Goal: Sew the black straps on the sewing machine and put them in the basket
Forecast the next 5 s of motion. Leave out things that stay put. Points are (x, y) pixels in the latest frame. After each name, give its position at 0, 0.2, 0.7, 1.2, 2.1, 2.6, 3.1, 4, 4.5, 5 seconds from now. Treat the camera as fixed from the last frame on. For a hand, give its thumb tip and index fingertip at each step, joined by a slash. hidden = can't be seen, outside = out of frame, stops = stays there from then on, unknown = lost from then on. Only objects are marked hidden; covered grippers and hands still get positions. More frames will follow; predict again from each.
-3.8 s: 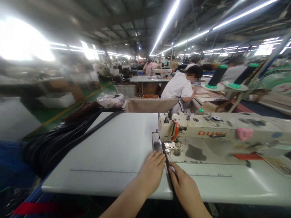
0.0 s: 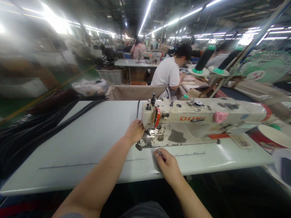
black strap: (138, 110) (138, 110) (133, 113) (132, 118) (120, 141) (147, 163) (148, 163) (146, 161) (148, 162) (150, 157)
small metal thread snips: (162, 156) (162, 156) (161, 155) (162, 155) (203, 178) outside outside outside outside (256, 216)
left hand: (145, 127)/(146, 125) (144, 131)/(146, 130) (142, 133)/(145, 132) (148, 140)/(148, 138) (149, 151)/(148, 144) (152, 156)/(150, 146) (152, 155)/(151, 148) (149, 155)/(149, 146) (151, 153)/(150, 146) (148, 153)/(149, 147)
right hand: (157, 153)/(155, 155) (157, 153)/(155, 156) (157, 153)/(155, 157) (156, 153)/(154, 156) (199, 172)/(188, 175) outside outside outside (247, 205)/(240, 207) (246, 199)/(240, 202)

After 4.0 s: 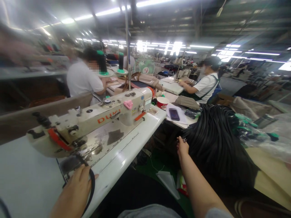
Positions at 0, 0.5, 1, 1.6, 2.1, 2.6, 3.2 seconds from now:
black strap: (93, 185) (94, 184) (95, 176) (98, 180) (93, 171) (76, 155) (54, 141)
black strap: (190, 132) (182, 138) (180, 138) (169, 135) (133, 146) (118, 158) (109, 160)
small metal thread snips: (183, 140) (171, 145) (170, 144) (165, 139) hidden hidden hidden
left hand: (93, 175)/(89, 167) (94, 172)/(90, 165) (89, 175)/(90, 167) (87, 174)/(89, 165) stops
right hand: (177, 136)/(175, 140) (167, 142)/(166, 146) (164, 140)/(164, 144) (159, 135)/(156, 139) (133, 156)/(132, 154) (121, 169)/(120, 161) (111, 171)/(114, 162)

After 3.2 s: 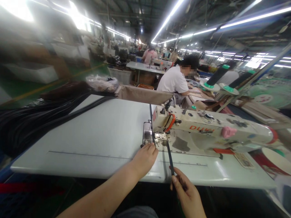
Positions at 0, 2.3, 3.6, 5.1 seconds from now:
black strap: (151, 118) (153, 109) (126, 117) (74, 115)
black strap: (171, 163) (155, 152) (157, 150) (153, 140)
small metal thread snips: hidden (160, 164) (137, 147) hidden
left hand: (152, 153)/(157, 151) (153, 125)/(154, 122) (128, 143)/(125, 141) (29, 135)/(33, 132)
right hand: (173, 176)/(171, 168) (158, 162)/(156, 152) (139, 144)/(134, 152) (157, 160)/(155, 148)

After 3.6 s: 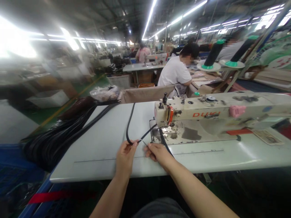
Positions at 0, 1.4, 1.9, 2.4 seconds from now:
black strap: (130, 120) (86, 128) (77, 137) hidden
black strap: (165, 144) (161, 135) (159, 131) (159, 131)
left hand: (137, 143)/(134, 142) (57, 152)/(59, 149) (35, 176)/(25, 189) unknown
right hand: (147, 142)/(145, 150) (169, 154)/(165, 143) stops

